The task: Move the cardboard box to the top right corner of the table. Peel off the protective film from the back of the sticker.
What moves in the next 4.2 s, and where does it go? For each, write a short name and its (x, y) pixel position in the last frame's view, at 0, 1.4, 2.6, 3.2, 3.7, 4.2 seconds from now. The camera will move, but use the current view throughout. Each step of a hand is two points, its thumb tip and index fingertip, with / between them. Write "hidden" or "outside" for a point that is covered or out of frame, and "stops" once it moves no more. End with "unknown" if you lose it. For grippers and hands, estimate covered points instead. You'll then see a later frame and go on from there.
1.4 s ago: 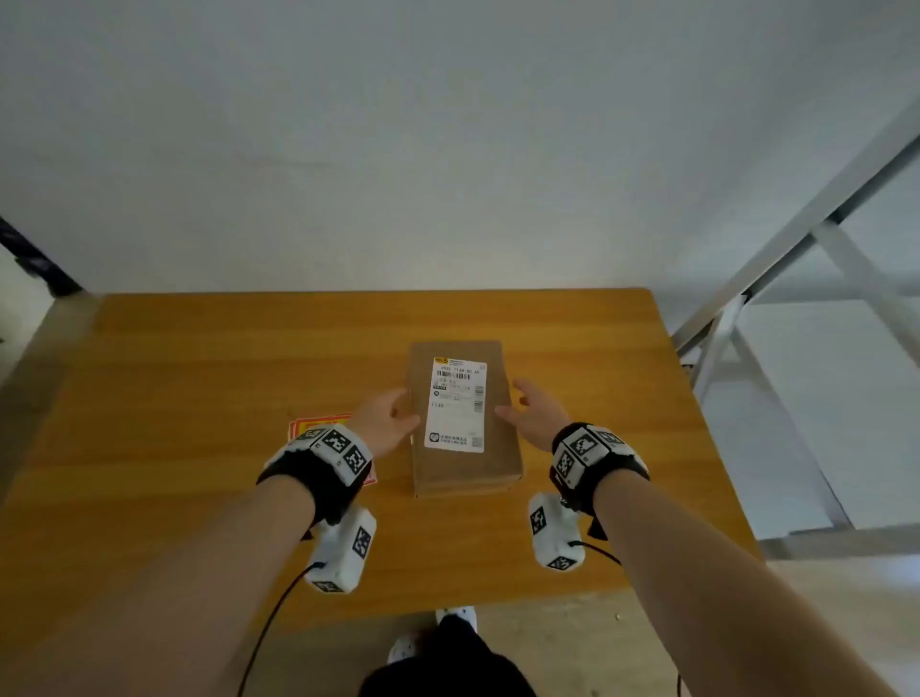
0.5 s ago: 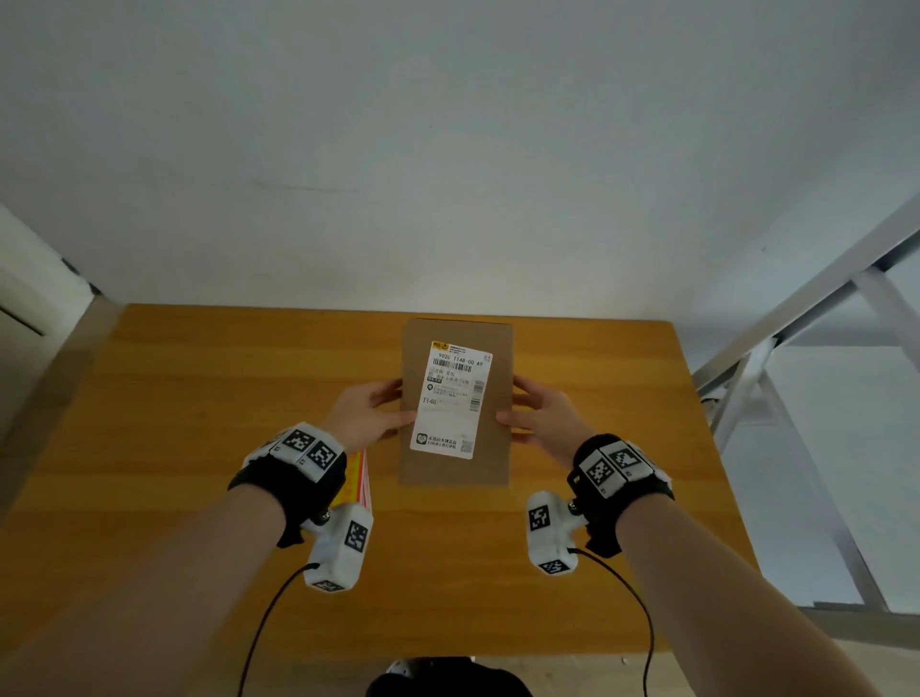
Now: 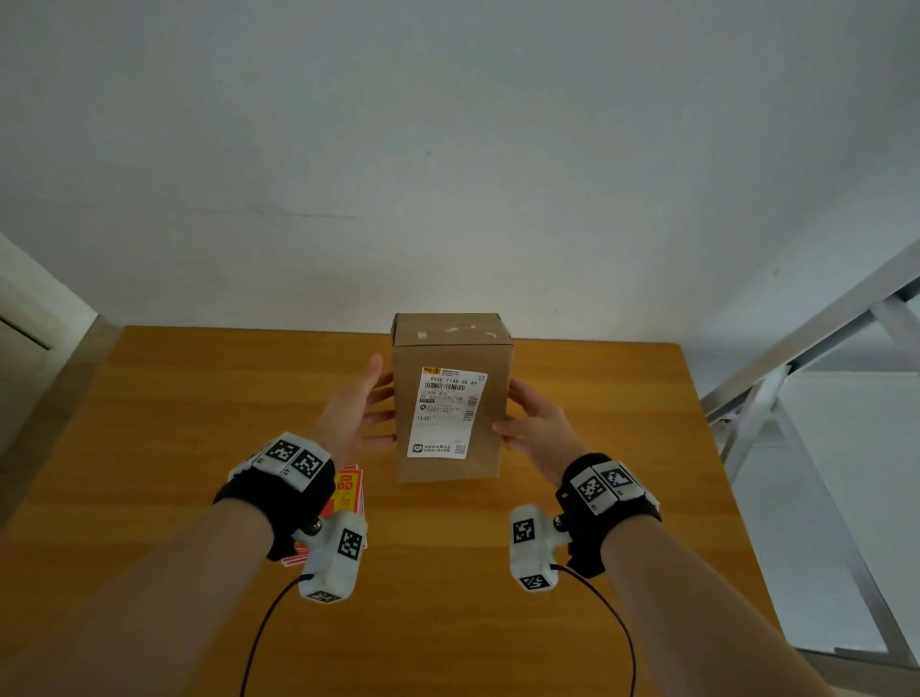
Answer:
brown cardboard box: (451, 397) (454, 384) (467, 373) stops
red and yellow fragile sticker: (342, 496) (342, 496) (342, 496) (314, 509) (305, 478) (308, 440)
left hand: (388, 358)/(407, 377) (338, 394)/(332, 350) (278, 558)/(302, 516) (283, 553)/(308, 511) (296, 473)/(317, 438) (317, 445)/(332, 408)
right hand: (495, 431)/(493, 378) (495, 376)/(512, 329) (318, 517)/(354, 466) (342, 486)/(347, 477) (331, 459)/(327, 457) (326, 431)/(319, 433)

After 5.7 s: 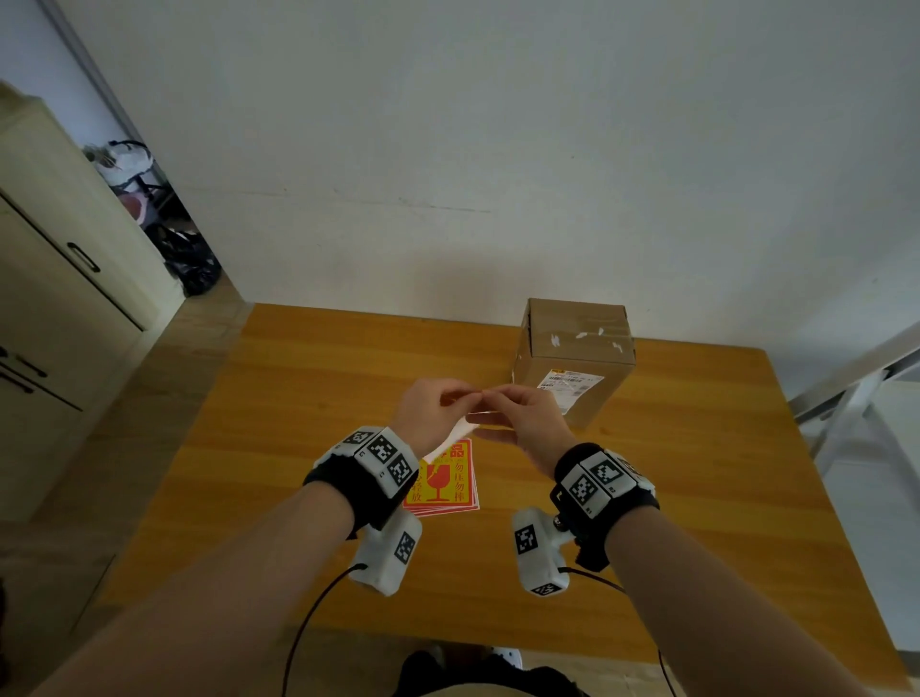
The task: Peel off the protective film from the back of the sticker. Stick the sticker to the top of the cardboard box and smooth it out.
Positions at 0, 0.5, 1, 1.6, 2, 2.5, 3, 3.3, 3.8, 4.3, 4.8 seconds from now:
red and yellow fragile sticker: (457, 428) (448, 435) (436, 402) (399, 423) (387, 421) (371, 431) (417, 405) (434, 386) (471, 372) (536, 340) (593, 303)
white sticker backing film: (448, 438) (444, 441) (458, 418) (450, 447) (455, 461) (434, 447) stops
left hand: (481, 393)/(484, 389) (462, 390)/(459, 391) (411, 381)/(414, 383) (363, 393)/(363, 396) (349, 392)/(346, 396) (359, 401)/(359, 403) (410, 381)/(411, 388) (442, 372)/(442, 380) (435, 363)/(426, 348) (497, 343)/(494, 342) (557, 308)/(547, 298)
right hand: (483, 393)/(472, 398) (470, 396)/(462, 401) (487, 428)/(481, 434) (489, 469)/(487, 476) (495, 479)/(496, 490) (508, 478)/(507, 490) (408, 418)/(427, 398) (437, 396)/(450, 387) (505, 363)/(504, 356) (574, 332)/(575, 323) (622, 303)/(637, 281)

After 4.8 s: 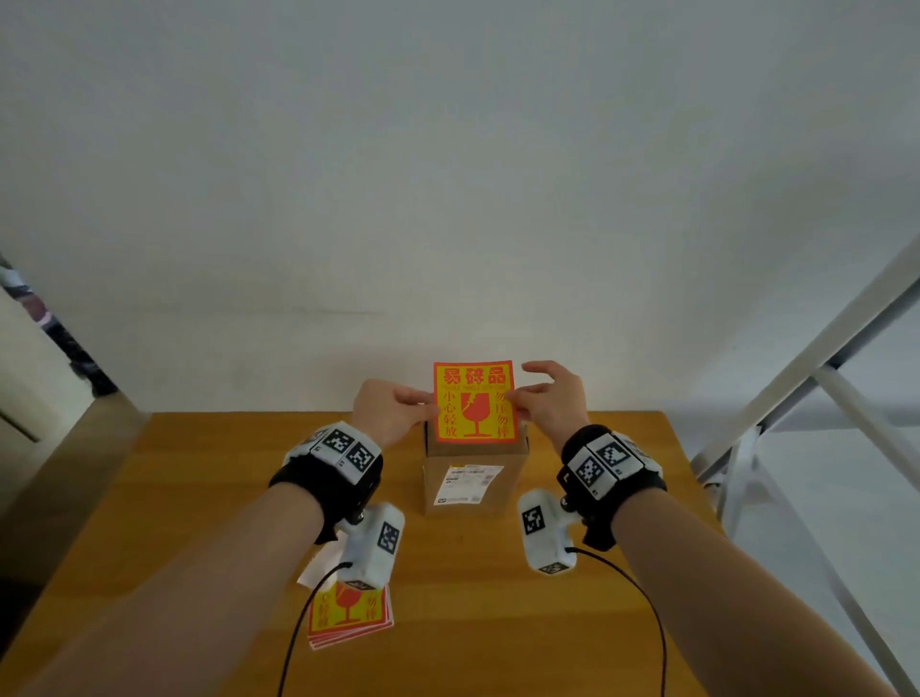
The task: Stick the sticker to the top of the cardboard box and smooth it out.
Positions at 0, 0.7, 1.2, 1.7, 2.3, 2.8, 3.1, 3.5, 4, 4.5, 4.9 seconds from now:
red and yellow fragile sticker: (474, 401) (473, 418) stops
left hand: (442, 408)/(435, 396) (445, 426)/(420, 411) (450, 424)/(425, 412) (448, 420)/(426, 417) (475, 417)/(469, 387) (473, 425)/(463, 388) (470, 448)/(465, 405) (459, 440)/(448, 398) (441, 429)/(440, 415) (464, 448)/(438, 400) (454, 454)/(464, 425)
right hand: (507, 395)/(520, 371) (497, 408)/(515, 403) (498, 407)/(517, 400) (503, 403)/(517, 395) (475, 410)/(477, 381) (476, 416)/(482, 382) (471, 450)/(473, 403) (488, 436)/(494, 393) (505, 423)/(511, 411) (477, 445)/(502, 395) (488, 455)/(483, 419)

